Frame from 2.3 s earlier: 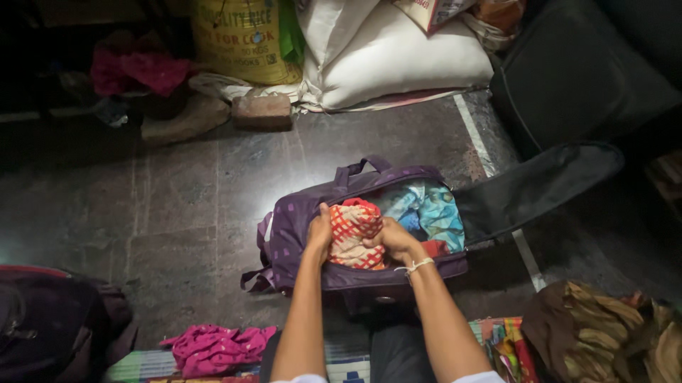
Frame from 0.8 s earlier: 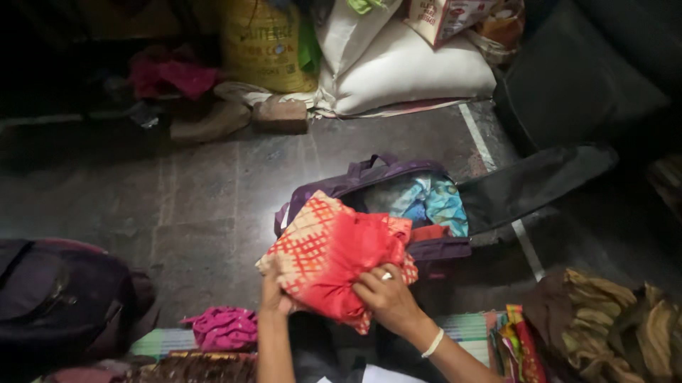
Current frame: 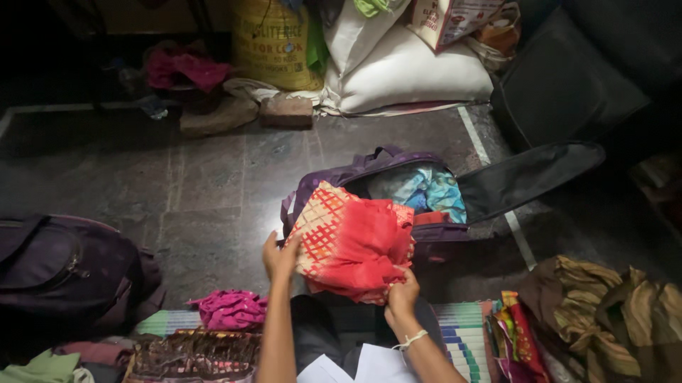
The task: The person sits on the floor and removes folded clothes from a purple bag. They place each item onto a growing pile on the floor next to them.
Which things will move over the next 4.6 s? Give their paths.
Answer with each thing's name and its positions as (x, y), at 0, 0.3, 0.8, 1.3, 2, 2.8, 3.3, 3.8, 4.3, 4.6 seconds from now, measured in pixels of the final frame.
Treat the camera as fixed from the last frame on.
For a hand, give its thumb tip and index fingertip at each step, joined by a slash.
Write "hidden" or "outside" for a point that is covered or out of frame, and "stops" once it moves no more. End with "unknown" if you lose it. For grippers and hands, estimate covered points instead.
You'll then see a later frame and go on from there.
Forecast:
red and cream lattice-patterned folded cloth: (353, 244) (353, 247) (353, 255) (348, 277) outside outside outside outside outside outside
left hand: (299, 233)/(278, 230) (317, 234)/(311, 228) (318, 245)/(317, 238) (297, 285)/(297, 259) outside outside outside outside outside outside
right hand: (392, 286)/(393, 267) (393, 285)/(393, 266) (382, 278)/(388, 272) (395, 283)/(395, 273) (236, 366)/(215, 350) outside outside outside outside outside

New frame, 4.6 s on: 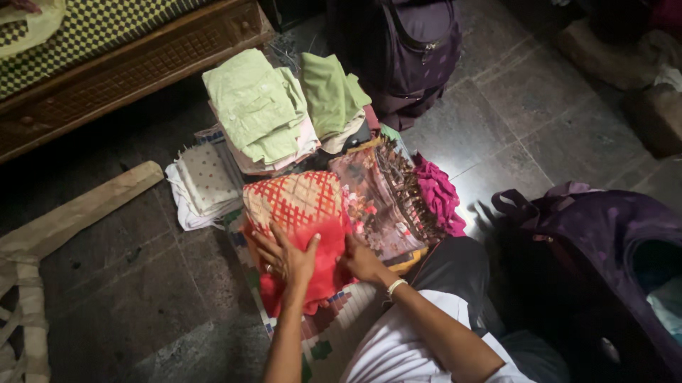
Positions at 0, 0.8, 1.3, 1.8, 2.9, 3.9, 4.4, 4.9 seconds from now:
dark red and black folded cloth: outside outside outside outside outside (646, 329) (614, 321) (636, 332)
left hand: (319, 236)/(269, 220) (290, 239)/(254, 226) (290, 242)/(254, 229) (346, 226)/(313, 201) (594, 335)/(611, 317) (621, 338)/(656, 335) (611, 335)/(652, 337) (660, 333)/(670, 316)
right hand: (337, 257)/(344, 240) (341, 266)/(326, 241) (347, 270)/(341, 240) (368, 269)/(376, 234) (647, 351)/(681, 353) outside (637, 356)/(656, 341) (644, 353)/(657, 347)

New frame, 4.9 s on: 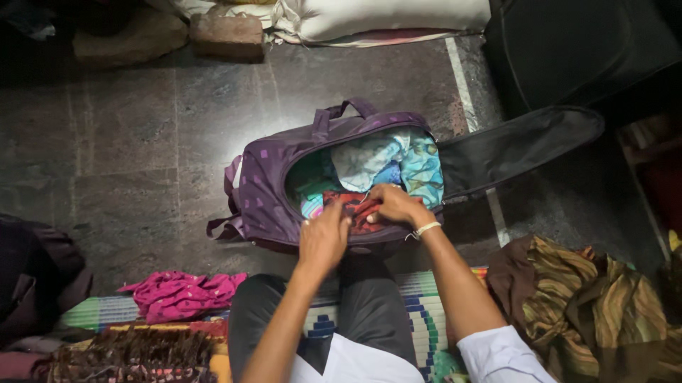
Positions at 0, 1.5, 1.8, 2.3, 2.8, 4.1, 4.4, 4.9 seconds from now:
dark red and black folded cloth: (357, 212) (361, 217) (359, 216) (356, 216) (356, 213) (356, 170) (332, 251) (301, 330)
left hand: (348, 224)/(340, 206) (352, 237)/(349, 221) (352, 233)/(347, 219) (349, 227)/(345, 207) (350, 218)/(345, 203) (356, 199)/(306, 149) (320, 266)/(300, 216) (278, 334)/(286, 292)
right hand: (371, 220)/(371, 205) (371, 238)/(359, 197) (368, 235)/(356, 198) (366, 233)/(359, 202) (363, 229)/(355, 208) (377, 165)/(379, 151) (337, 237)/(337, 215) (334, 296)/(318, 276)

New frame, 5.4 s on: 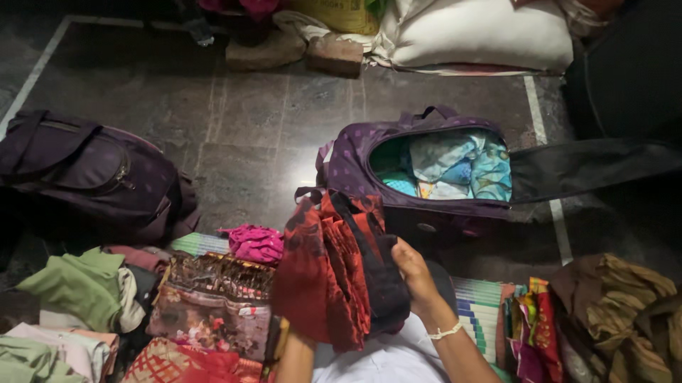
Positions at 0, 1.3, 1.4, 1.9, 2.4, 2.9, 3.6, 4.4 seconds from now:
dark red and black folded cloth: (339, 268) (337, 271) (340, 272) (342, 267) (322, 279) (241, 349) outside outside
left hand: (320, 275)/(326, 253) (327, 275)/(332, 260) (326, 275)/(331, 261) (308, 274)/(311, 267) (280, 305)/(284, 302) outside outside outside
right hand: (393, 245)/(375, 241) (372, 264)/(378, 238) (377, 261)/(379, 239) (372, 252)/(376, 225) (352, 256)/(349, 232) (251, 323)/(243, 305) outside/(90, 382) outside

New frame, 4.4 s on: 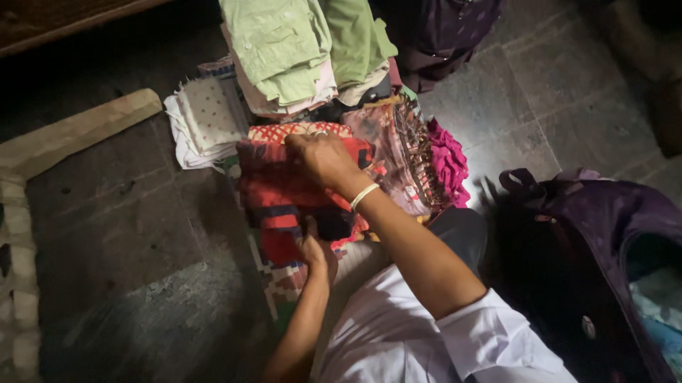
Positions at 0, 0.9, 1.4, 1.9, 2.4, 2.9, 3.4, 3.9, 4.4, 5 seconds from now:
dark red and black folded cloth: (302, 189) (304, 170) (310, 164) (310, 164) (310, 164) (310, 164) (310, 164) (310, 164) (310, 164) (320, 166)
left hand: (310, 217)/(308, 209) (322, 219)/(327, 215) (309, 198)/(306, 200) (326, 178)/(307, 148) (362, 259)/(363, 247) (326, 258)/(326, 235) (333, 227)/(336, 225) (333, 237)/(337, 237) (387, 183)/(354, 144) (334, 164)/(327, 131)
right hand: (298, 157)/(295, 148) (321, 216)/(318, 183) (340, 224)/(318, 195) (383, 214)/(378, 200) (434, 216)/(431, 212) (440, 222)/(437, 218) (436, 226)/(433, 222) (435, 224)/(432, 221) (429, 224)/(427, 221) (383, 209)/(383, 201)

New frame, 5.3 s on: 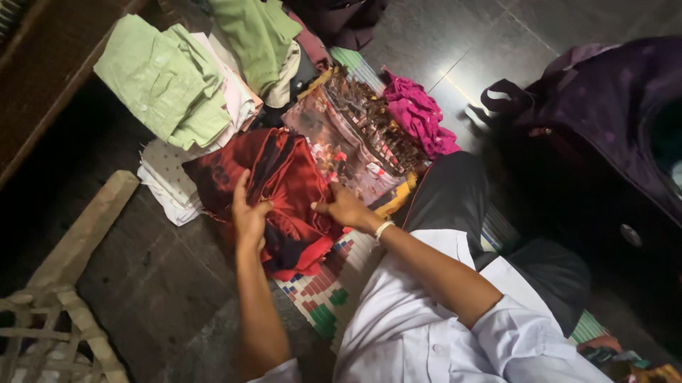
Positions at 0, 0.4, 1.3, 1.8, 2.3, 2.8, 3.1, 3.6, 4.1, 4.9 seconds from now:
red and cream lattice-patterned folded cloth: (309, 259) (309, 259) (302, 189) (291, 184) (289, 188) (269, 181) (270, 176) (291, 194) (285, 176) (321, 235)
dark red and black folded cloth: (266, 198) (254, 195) (255, 203) (253, 206) (252, 212) (245, 224) (244, 221) (250, 221) (250, 218) (268, 202)
left hand: (270, 205)/(249, 170) (273, 204)/(255, 173) (264, 210)/(247, 190) (255, 220)/(243, 200) (253, 224)/(240, 204) (245, 231)/(235, 210) (244, 230)/(236, 209) (246, 230)/(238, 209) (248, 228)/(238, 207) (263, 211)/(268, 195)
right hand: (313, 204)/(323, 188) (299, 213)/(301, 207) (313, 200)/(321, 182) (290, 229)/(298, 199) (294, 206)/(311, 180) (282, 243)/(290, 203) (286, 258)/(292, 207) (301, 215)/(318, 204) (286, 194)/(309, 165) (282, 141)/(299, 123)

